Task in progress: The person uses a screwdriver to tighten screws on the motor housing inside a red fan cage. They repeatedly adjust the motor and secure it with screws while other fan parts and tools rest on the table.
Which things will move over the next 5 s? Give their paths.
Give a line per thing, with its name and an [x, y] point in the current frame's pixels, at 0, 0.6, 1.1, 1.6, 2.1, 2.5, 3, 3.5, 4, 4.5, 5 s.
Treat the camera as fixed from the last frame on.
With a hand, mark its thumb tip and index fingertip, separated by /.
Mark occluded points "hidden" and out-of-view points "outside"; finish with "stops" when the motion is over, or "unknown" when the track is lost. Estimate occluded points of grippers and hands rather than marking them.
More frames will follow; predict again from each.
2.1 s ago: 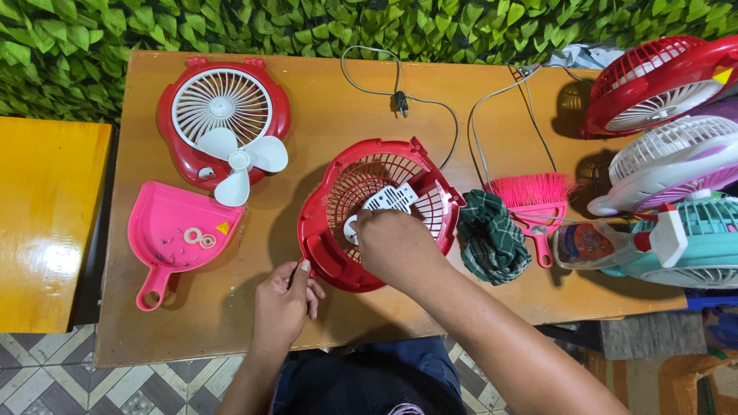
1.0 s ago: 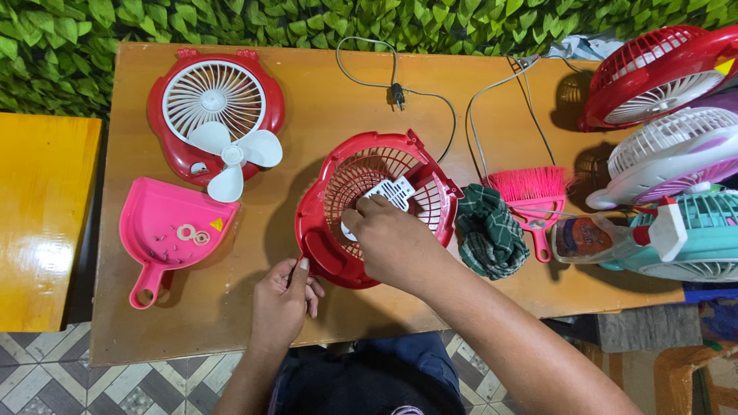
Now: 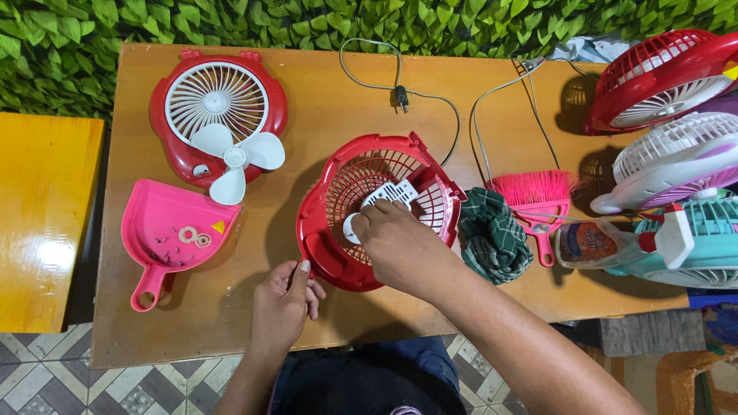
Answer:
left hand: [305, 264]/[316, 278] [306, 264]/[316, 277] [306, 265]/[316, 276] [305, 265]/[317, 278] [305, 265]/[314, 280] [305, 266]/[316, 282] [307, 269]/[317, 282] [308, 269]/[317, 285] [312, 260]/[309, 269] [309, 262]/[301, 282] [305, 259]/[302, 275]
right hand: [381, 248]/[361, 228] [379, 250]/[364, 233] [372, 251]/[366, 233] [348, 233]/[370, 231] [374, 239]/[373, 233] [359, 239]/[369, 224] [364, 232]/[365, 217] [357, 241]/[352, 217] [377, 239]/[357, 216] [362, 241]/[351, 227] [358, 241]/[354, 224]

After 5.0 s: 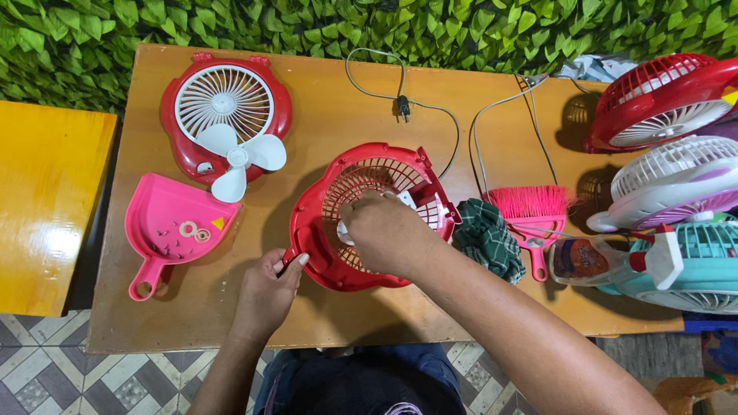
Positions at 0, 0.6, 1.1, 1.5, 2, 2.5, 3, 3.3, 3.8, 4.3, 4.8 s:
yellow and black screwdriver: hidden hidden [486, 246] [476, 290] [463, 292] stops
left hand: [305, 257]/[301, 272] [304, 259]/[292, 257] [341, 243]/[346, 231] [356, 228]/[356, 231] [352, 239]/[355, 233] [352, 240]/[353, 235] [359, 237]/[357, 232] [353, 236]/[354, 231] [352, 232]/[352, 231] [347, 229]/[347, 229] [345, 228]/[342, 221]
right hand: [355, 242]/[353, 224] [362, 234]/[357, 216] [486, 246]/[481, 234] [487, 296]/[482, 286] [471, 297]/[468, 286] stops

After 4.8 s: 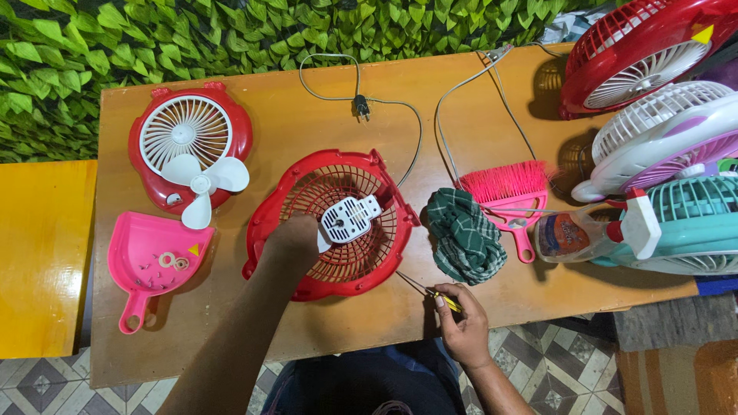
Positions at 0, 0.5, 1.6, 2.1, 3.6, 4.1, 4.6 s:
yellow and black screwdriver: [432, 294] [433, 294] [432, 292] [432, 295] [364, 201] [317, 223] [306, 228]
left hand: [312, 240]/[310, 233] [315, 242]/[318, 242] [320, 244]/[318, 239] [320, 247]/[317, 241] [277, 273]/[282, 277] [271, 270]/[280, 276] [271, 270]/[280, 275]
right hand: [440, 298]/[439, 289] [438, 299]/[437, 290] [438, 298]/[437, 289] [439, 299]/[438, 290] [362, 211]/[369, 200] [307, 230]/[318, 220] [298, 238]/[305, 225]

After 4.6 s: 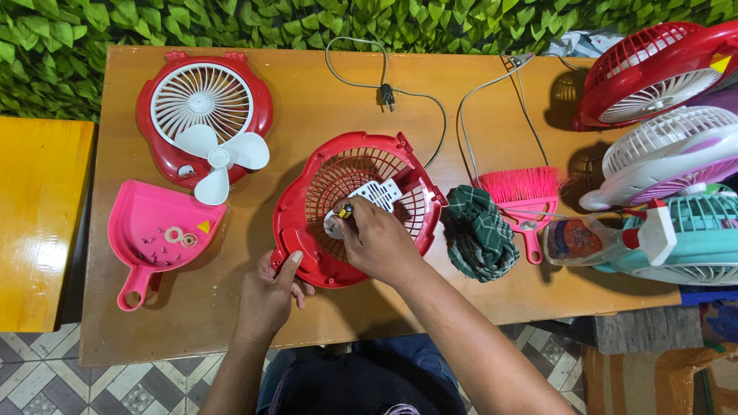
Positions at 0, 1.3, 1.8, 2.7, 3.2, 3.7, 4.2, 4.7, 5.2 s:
yellow and black screwdriver: [344, 213] [338, 221] hidden hidden [376, 223] [489, 225] [445, 186] [441, 201] [443, 205]
left hand: [298, 254]/[304, 260] [297, 257]/[302, 264] [298, 259]/[304, 266] [301, 259]/[305, 267] [305, 253]/[271, 224] [336, 230]/[336, 228] [336, 235]/[338, 232] [335, 238]/[337, 236] [298, 233]/[293, 231]
right hand: [335, 223]/[343, 210] [327, 230]/[338, 218] [343, 230]/[357, 217] [329, 224]/[350, 223] [374, 224]/[379, 217] [495, 214]/[490, 223] [440, 181]/[443, 178] [439, 192]/[444, 198] [442, 198]/[454, 204]

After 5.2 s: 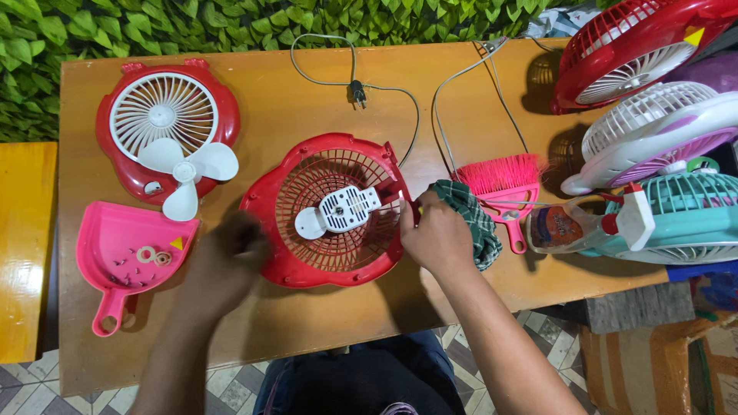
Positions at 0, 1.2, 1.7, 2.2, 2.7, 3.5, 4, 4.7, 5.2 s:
yellow and black screwdriver: [412, 207] hidden hidden [348, 229] [452, 244] [468, 236] [331, 254] [380, 202] [404, 218]
left hand: [262, 247]/[257, 244] [275, 258]/[280, 276] [272, 264]/[283, 288] [160, 281]/[174, 288] [111, 264]/[112, 260] [113, 269]/[108, 266] [294, 268]/[288, 259] [286, 261]/[285, 252] [295, 257]/[303, 255]
right hand: [410, 201]/[423, 206] [311, 236]/[308, 224] [309, 239]/[309, 228] [332, 229]/[340, 210] [426, 232]/[427, 231] [447, 222]/[444, 225] [300, 258]/[308, 250] [367, 195]/[364, 208] [406, 193]/[391, 214]

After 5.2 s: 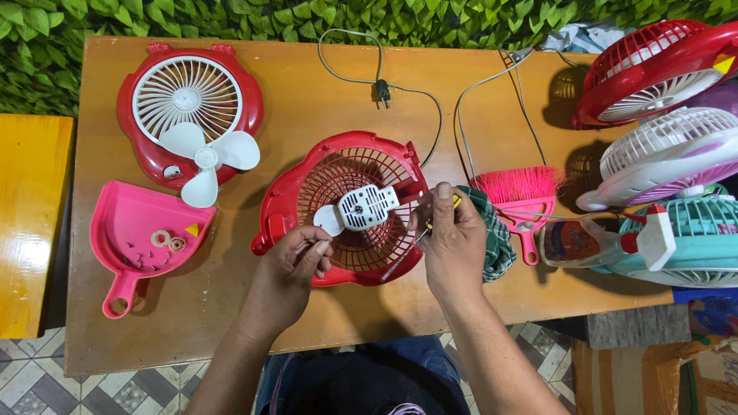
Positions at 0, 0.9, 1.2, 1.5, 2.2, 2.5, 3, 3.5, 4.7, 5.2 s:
yellow and black screwdriver: [442, 214] [407, 214] [409, 212] [406, 212] [399, 207] [400, 205] [399, 206] [398, 199] [343, 214] [339, 220]
small metal screw: [330, 240] [340, 238] [339, 237] [338, 237] [335, 231] [334, 227] [334, 226] [337, 220] [321, 214] [323, 212]
left hand: [324, 246]/[332, 244] [333, 244]/[340, 246] [331, 242]/[338, 244] [332, 242]/[339, 242] [330, 234]/[333, 231] [329, 232]/[332, 228] [328, 229]/[332, 227] [329, 225]/[333, 219] [320, 218]/[320, 213] [304, 215]/[315, 212]
right hand: [446, 189]/[427, 209] [414, 206]/[406, 206] [416, 205]/[408, 205] [414, 205]/[407, 205] [407, 199]/[394, 201] [410, 196]/[398, 199] [409, 196]/[396, 199] [407, 191]/[394, 191] [335, 223]/[333, 210] [342, 231]/[337, 212]

